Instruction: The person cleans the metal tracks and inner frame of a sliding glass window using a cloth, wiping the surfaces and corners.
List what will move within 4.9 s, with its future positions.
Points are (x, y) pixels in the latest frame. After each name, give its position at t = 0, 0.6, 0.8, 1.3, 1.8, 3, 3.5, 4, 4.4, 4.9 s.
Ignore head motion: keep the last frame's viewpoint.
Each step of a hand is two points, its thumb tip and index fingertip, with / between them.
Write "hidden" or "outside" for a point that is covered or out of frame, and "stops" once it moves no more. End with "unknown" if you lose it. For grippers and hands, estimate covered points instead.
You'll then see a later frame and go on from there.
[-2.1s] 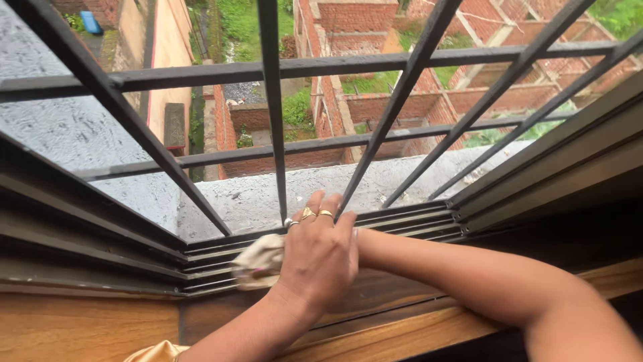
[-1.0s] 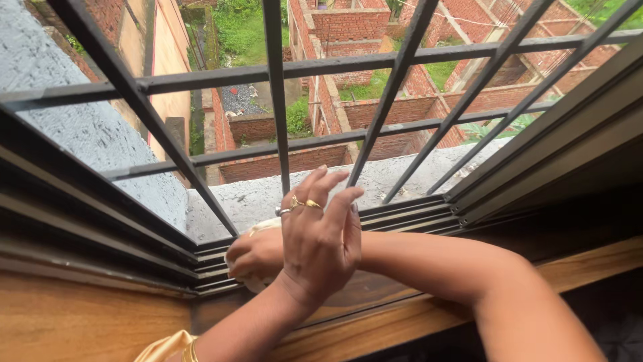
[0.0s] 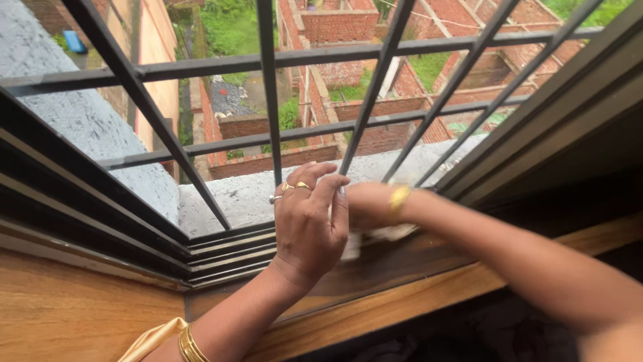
off-white cleaning cloth: (372, 235) (356, 224) (351, 220) (358, 238) (232, 239) (321, 256) (356, 235) (212, 261) (338, 264) (420, 214)
left hand: (337, 194)/(342, 184) (331, 188)/(335, 178) (331, 192)/(334, 182) (339, 200)/(336, 176) (338, 193)/(336, 173) (292, 214)/(288, 206) (307, 187)/(301, 199) (330, 172)/(324, 175) (332, 186)/(323, 190) (320, 228)/(315, 195)
right hand: (354, 228)/(359, 224) (307, 242)/(288, 234) (370, 235)/(350, 238) (318, 246)/(305, 243) (285, 260)/(269, 254) (311, 256)/(295, 252) (364, 221)/(366, 219) (272, 258)/(266, 255) (322, 239)/(313, 237) (425, 203)/(424, 195)

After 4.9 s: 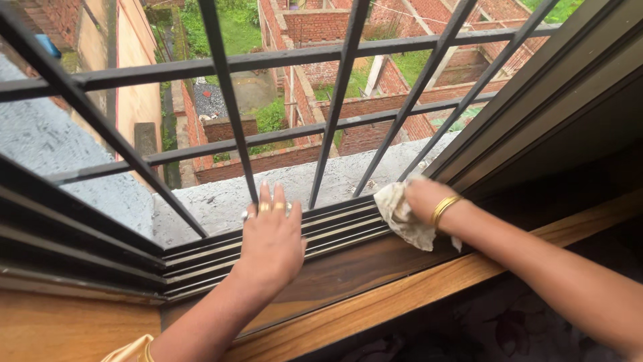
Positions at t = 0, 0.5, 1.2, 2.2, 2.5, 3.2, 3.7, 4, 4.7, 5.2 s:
off-white cleaning cloth: (406, 214) (379, 226) (405, 222) (380, 203) (341, 214) (377, 200) (332, 217) (366, 214) (328, 215) (396, 204)
left hand: (302, 236)/(296, 201) (311, 260)/(307, 214) (312, 262)/(309, 216) (311, 260)/(307, 215) (312, 261)/(308, 215) (309, 258)/(303, 214) (301, 230)/(307, 195) (302, 232)/(304, 199) (302, 226)/(300, 205) (307, 230)/(297, 210)
right hand: (410, 203)/(409, 195) (375, 231)/(368, 221) (386, 215)/(389, 202) (396, 209)/(387, 201) (360, 232)/(355, 219) (391, 215)/(385, 204) (294, 259)/(281, 247) (396, 228)/(379, 222) (311, 272)/(295, 259) (408, 221)/(400, 219)

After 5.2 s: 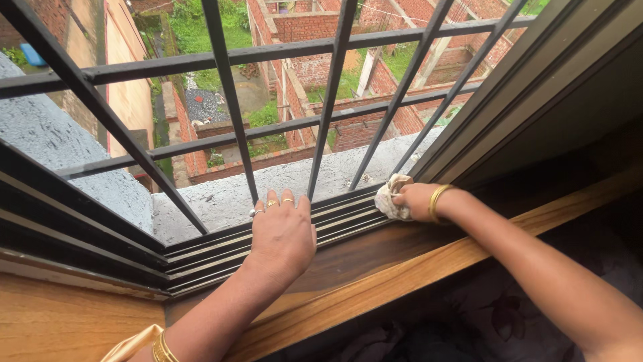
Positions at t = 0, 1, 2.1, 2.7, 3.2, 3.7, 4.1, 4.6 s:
off-white cleaning cloth: (393, 198) (380, 206) (320, 210) (361, 222) (295, 232) (231, 241) (251, 239) (355, 204)
left hand: (306, 225)/(296, 206) (309, 218)/(298, 206) (298, 197)/(294, 184) (299, 202)/(297, 204) (299, 196)/(296, 191) (298, 196)/(298, 179) (296, 203)/(297, 190) (296, 209)/(296, 197)
right hand: (406, 214)/(398, 213) (401, 217)/(384, 219) (315, 251)/(298, 257) (377, 219)/(365, 217) (332, 229)/(316, 220) (268, 242)/(243, 242) (286, 249)/(267, 247) (383, 213)/(348, 220)

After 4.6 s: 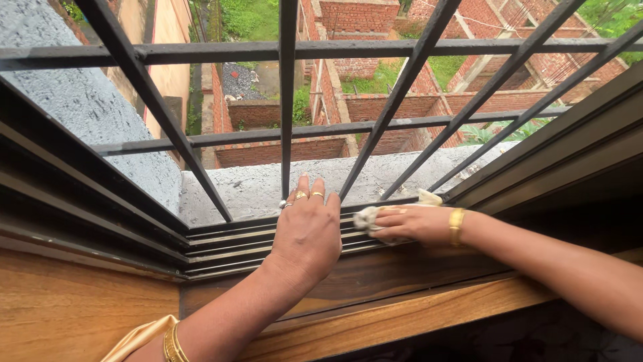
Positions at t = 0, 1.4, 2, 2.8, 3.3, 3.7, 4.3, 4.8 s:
off-white cleaning cloth: (382, 218) (374, 201) (395, 213) (420, 214) (345, 226) (419, 206) (324, 216) (370, 233)
left hand: (323, 218)/(326, 205) (329, 219)/(328, 200) (322, 232)/(318, 211) (320, 246)/(319, 218) (319, 255)/(320, 228) (319, 252)/(320, 223) (315, 248)/(313, 247) (347, 216)/(342, 214)
right hand: (410, 234)/(372, 234) (342, 242)/(313, 227) (387, 230)/(363, 227) (425, 224)/(426, 210) (361, 233)/(356, 220) (425, 218)/(426, 197) (336, 228)/(329, 211) (361, 260)/(339, 240)

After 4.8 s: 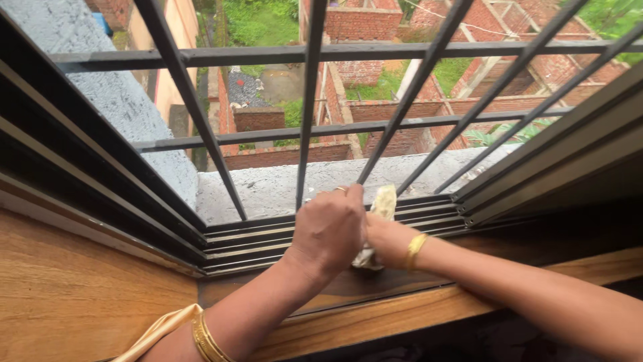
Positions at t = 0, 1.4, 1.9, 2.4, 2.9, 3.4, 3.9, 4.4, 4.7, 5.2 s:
off-white cleaning cloth: (376, 227) (416, 228) (229, 253) (381, 224) (287, 232) (264, 239) (405, 234) (418, 222) (383, 229) (363, 233)
left hand: (356, 207)/(351, 206) (363, 207)/(359, 208) (362, 200)/(362, 199) (368, 206)/(364, 206) (371, 204)/(366, 198) (372, 205)/(366, 195) (367, 212)/(357, 211) (336, 234)/(333, 210) (344, 237)/(337, 211) (353, 248)/(364, 214)
right hand: (368, 253)/(347, 234) (423, 238)/(417, 236) (251, 268)/(224, 263) (383, 231)/(375, 229) (329, 234)/(310, 226) (284, 249)/(264, 246) (407, 229)/(400, 231) (424, 235)/(428, 212) (392, 239)/(392, 217) (385, 240)/(379, 231)

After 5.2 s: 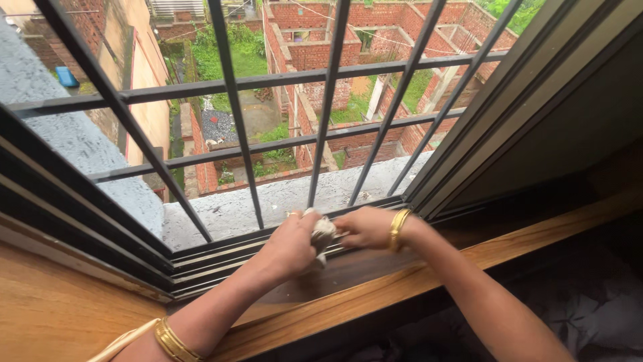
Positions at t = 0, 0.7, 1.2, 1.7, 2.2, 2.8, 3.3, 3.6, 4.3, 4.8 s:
off-white cleaning cloth: (320, 232) (336, 241) (362, 208) (371, 222) (364, 209) (346, 213) (369, 202) (359, 218) (375, 208) (383, 198)
left hand: (311, 246)/(319, 215) (328, 256)/(336, 229) (400, 219)/(406, 212) (377, 225)/(383, 222) (393, 220)/(403, 217) (372, 219)/(373, 215) (385, 211)/(391, 208) (377, 220)/(372, 214) (378, 213)/(377, 212) (390, 221)/(404, 217)
right hand: (342, 237)/(338, 230) (397, 199)/(396, 201) (406, 165)/(402, 168) (405, 157)/(401, 158) (400, 163)/(398, 164) stops

